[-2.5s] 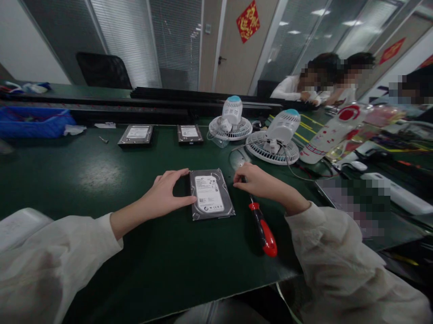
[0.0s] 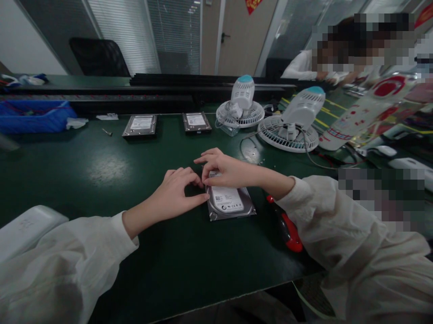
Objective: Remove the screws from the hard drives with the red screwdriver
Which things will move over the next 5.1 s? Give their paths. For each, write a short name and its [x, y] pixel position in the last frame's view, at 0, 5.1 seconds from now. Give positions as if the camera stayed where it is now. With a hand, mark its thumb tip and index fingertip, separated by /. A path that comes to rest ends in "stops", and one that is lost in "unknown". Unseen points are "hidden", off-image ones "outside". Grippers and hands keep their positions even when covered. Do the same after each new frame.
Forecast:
right hand: [205, 184]/[204, 186] [237, 200]/[231, 201]

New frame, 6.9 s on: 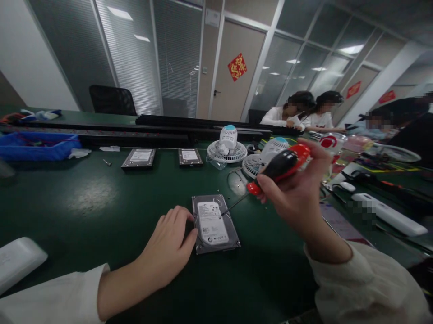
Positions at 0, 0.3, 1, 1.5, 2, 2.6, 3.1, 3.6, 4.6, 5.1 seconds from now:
red and black screwdriver: [272, 173] [226, 154] [235, 176] [229, 177] [257, 167] [275, 173] [271, 177] [269, 179] stops
left hand: [194, 228]/[194, 225] [196, 238]/[197, 232] [198, 256]/[206, 229] [200, 256]/[205, 228] [173, 232]/[174, 219] [171, 224]/[172, 229] [186, 221]/[187, 226] [196, 216]/[194, 221] [196, 212]/[193, 217] [197, 212]/[194, 217]
right hand: [255, 176]/[285, 145] [217, 160]/[234, 131] [225, 178]/[246, 146] [226, 176]/[240, 151] [253, 161]/[269, 147] [275, 164]/[286, 156] [270, 167]/[280, 159] [267, 167]/[277, 159] stops

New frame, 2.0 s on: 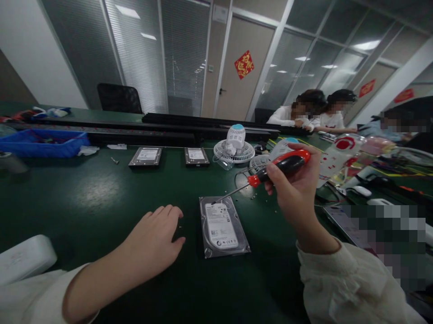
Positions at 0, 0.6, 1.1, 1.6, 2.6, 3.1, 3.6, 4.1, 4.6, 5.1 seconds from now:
red and black screwdriver: [274, 171] [290, 177] [287, 181] [285, 183] [282, 184] [282, 184] [282, 185] [275, 189] [278, 185] [278, 186]
left hand: [181, 234]/[182, 221] [178, 226]/[180, 230] [194, 223]/[194, 228] [205, 219]/[202, 223] [204, 214]/[201, 219] [205, 215]/[202, 219] [204, 213]/[201, 218] [198, 232]/[200, 230] [204, 244]/[208, 226] [206, 247]/[209, 226]
right hand: [268, 163]/[286, 149] [290, 167]/[301, 159] [285, 170]/[295, 161] [281, 170]/[291, 161] [280, 172]/[289, 163] [280, 172]/[290, 163] [280, 173]/[290, 163] [274, 174]/[285, 166] [287, 167]/[285, 170] [281, 162]/[279, 173]

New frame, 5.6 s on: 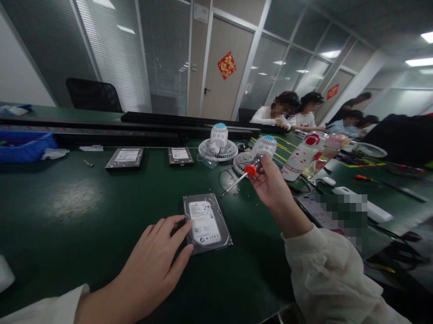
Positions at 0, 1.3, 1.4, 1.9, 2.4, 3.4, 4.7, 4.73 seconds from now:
red and black screwdriver: [252, 169] [203, 167] stops
right hand: [264, 149]/[260, 158] [200, 160]/[215, 136] [200, 160]/[215, 136] [197, 162]/[212, 139] [198, 160]/[212, 139] [198, 164]/[214, 138] [197, 159]/[215, 139] [197, 159]/[215, 139]

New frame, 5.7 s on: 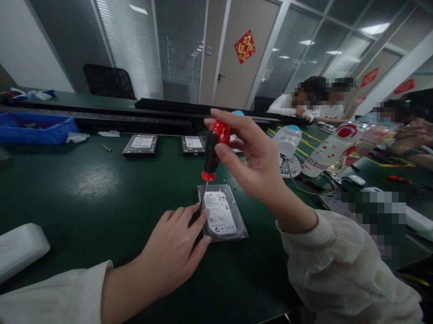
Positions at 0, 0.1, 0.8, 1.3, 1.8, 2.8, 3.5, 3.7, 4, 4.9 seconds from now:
right hand: [217, 150]/[209, 117] [211, 153]/[211, 123] [223, 139]/[212, 114] [229, 136]/[217, 109] [228, 135]/[213, 114] [208, 123]/[218, 138] [201, 126]/[206, 144] [197, 130]/[209, 140] [194, 131]/[206, 137] [197, 134]/[195, 143]

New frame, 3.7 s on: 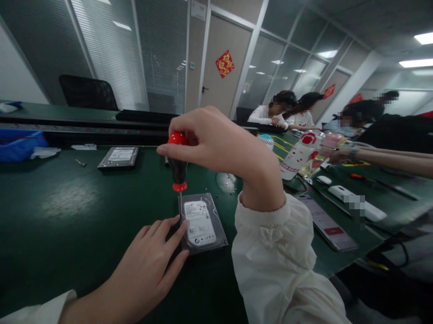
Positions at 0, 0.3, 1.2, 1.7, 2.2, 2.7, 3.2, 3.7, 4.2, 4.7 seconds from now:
red and black screwdriver: [179, 172] [182, 172] [180, 174] [185, 172] [187, 172] [186, 173] [188, 172] [186, 170] [185, 171] [182, 176]
right hand: [161, 145]/[178, 153] [158, 146]/[174, 150] [161, 148]/[164, 156] [173, 137]/[197, 158] [168, 132]/[191, 151] [168, 138]/[197, 158] [178, 145]/[176, 148] [179, 148]/[185, 149] [167, 141]/[187, 157] [172, 142]/[193, 165]

